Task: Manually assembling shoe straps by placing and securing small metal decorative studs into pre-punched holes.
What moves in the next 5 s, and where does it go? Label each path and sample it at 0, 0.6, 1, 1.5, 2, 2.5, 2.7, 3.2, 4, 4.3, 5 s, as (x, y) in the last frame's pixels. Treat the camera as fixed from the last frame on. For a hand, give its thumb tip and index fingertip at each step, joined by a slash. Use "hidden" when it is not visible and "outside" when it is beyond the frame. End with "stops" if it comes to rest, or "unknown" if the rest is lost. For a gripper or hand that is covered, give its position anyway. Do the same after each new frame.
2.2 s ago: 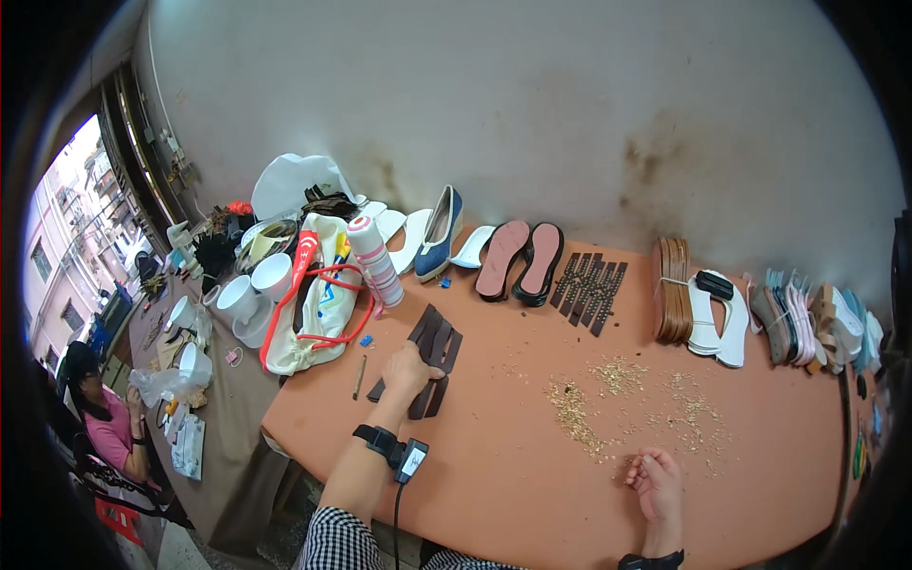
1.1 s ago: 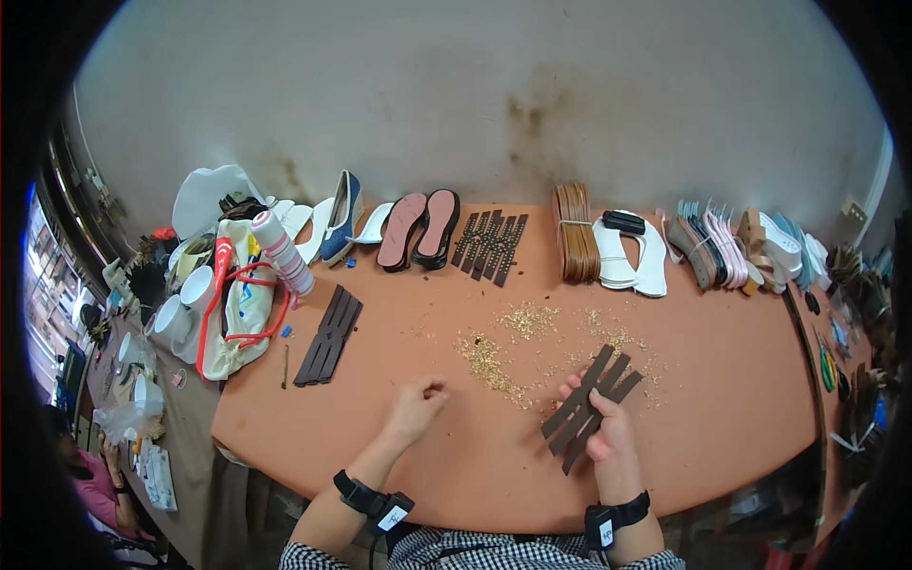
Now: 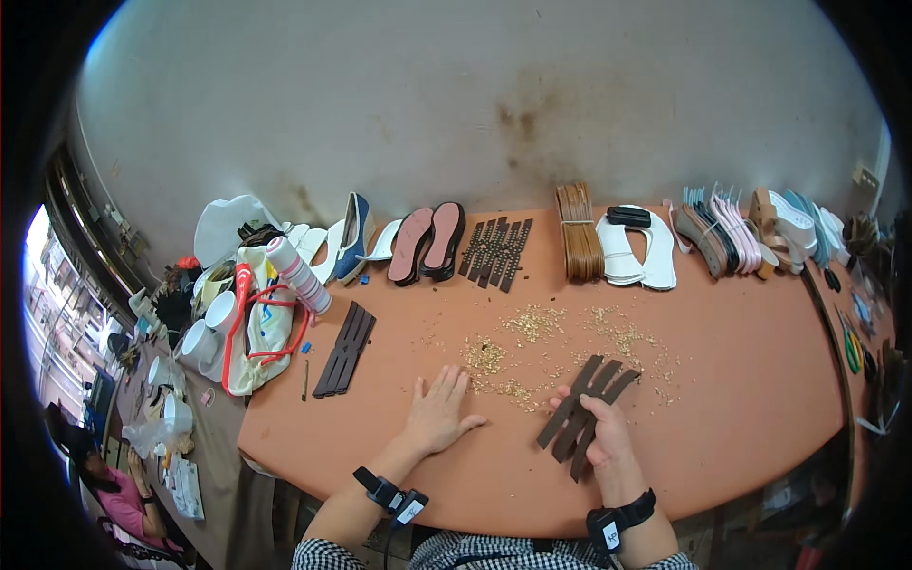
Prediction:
dark brown slotted shoe strap: (586, 413) (588, 409) (584, 414) (589, 398) (592, 390) (567, 364) (559, 364) (540, 393) (517, 397) stops
left hand: (483, 418)/(461, 374) (486, 398)/(482, 392) (491, 393)/(487, 391) (502, 390)/(506, 389) (508, 385)/(506, 380) (508, 378)/(508, 371) (510, 383)/(507, 376) (494, 376)/(498, 378) (504, 404)/(499, 401) (501, 406)/(496, 399) (505, 412)/(495, 405)
right hand: (585, 397)/(573, 386) (586, 402)/(582, 388) (582, 407)/(579, 388) (582, 394)/(568, 392) (591, 390)/(580, 392) (565, 396)/(553, 395) (564, 398)/(552, 399) (538, 382)/(539, 372) (506, 407)/(505, 393) (501, 410)/(500, 392) (505, 418)/(502, 401)

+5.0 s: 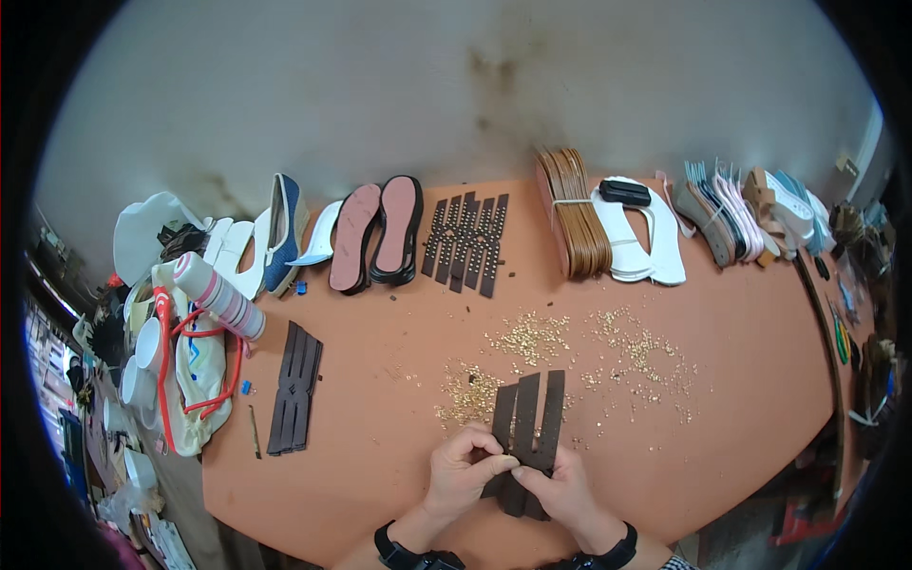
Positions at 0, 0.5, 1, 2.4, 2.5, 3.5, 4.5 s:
dark brown slotted shoe strap: (524, 447) (529, 449) (526, 448) (525, 449) (526, 447) (499, 451) (648, 438)
left hand: (512, 460)/(498, 453) (512, 459)/(495, 430) (510, 459)/(492, 439) (516, 456)/(509, 449) (516, 455)/(509, 449) (496, 456)/(465, 426) unknown
right hand: (514, 467)/(506, 446) (525, 458)/(518, 445) (522, 460)/(512, 450) (526, 452)/(514, 437) (526, 451)/(515, 436) (502, 460)/(492, 446) (662, 421)/(660, 408)

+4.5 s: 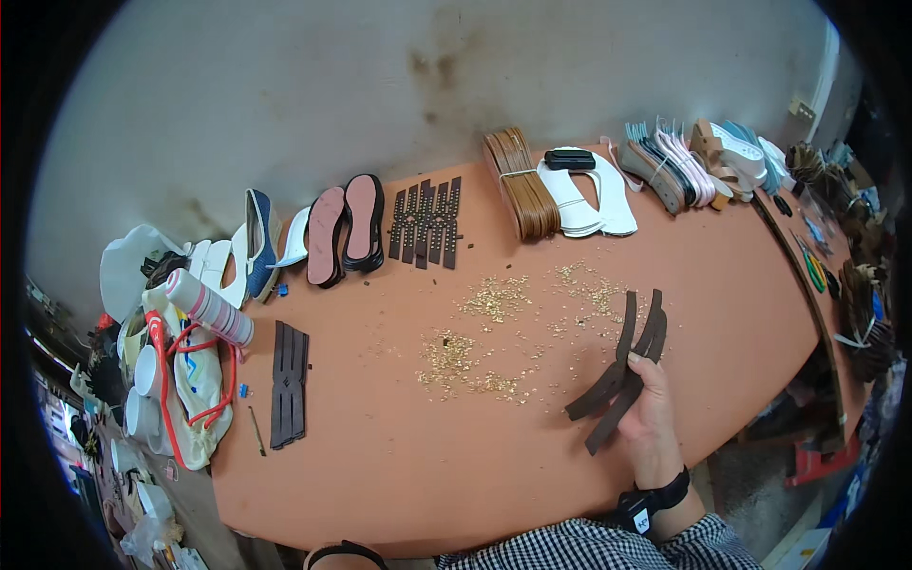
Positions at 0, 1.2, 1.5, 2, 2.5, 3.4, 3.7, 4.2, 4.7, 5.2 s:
dark brown slotted shoe strap: (624, 373) (577, 367) (568, 370) (560, 370) (546, 376) (534, 387) (550, 368) (561, 352) (567, 327) (568, 347)
right hand: (633, 355)/(630, 344) (592, 353)/(589, 337) (581, 360)/(578, 345) (577, 358)/(573, 343) (553, 372)/(547, 359) (549, 380)/(539, 366) (561, 366)/(559, 344) (585, 352)/(585, 328) (625, 340)/(630, 325) (624, 339)/(624, 326)

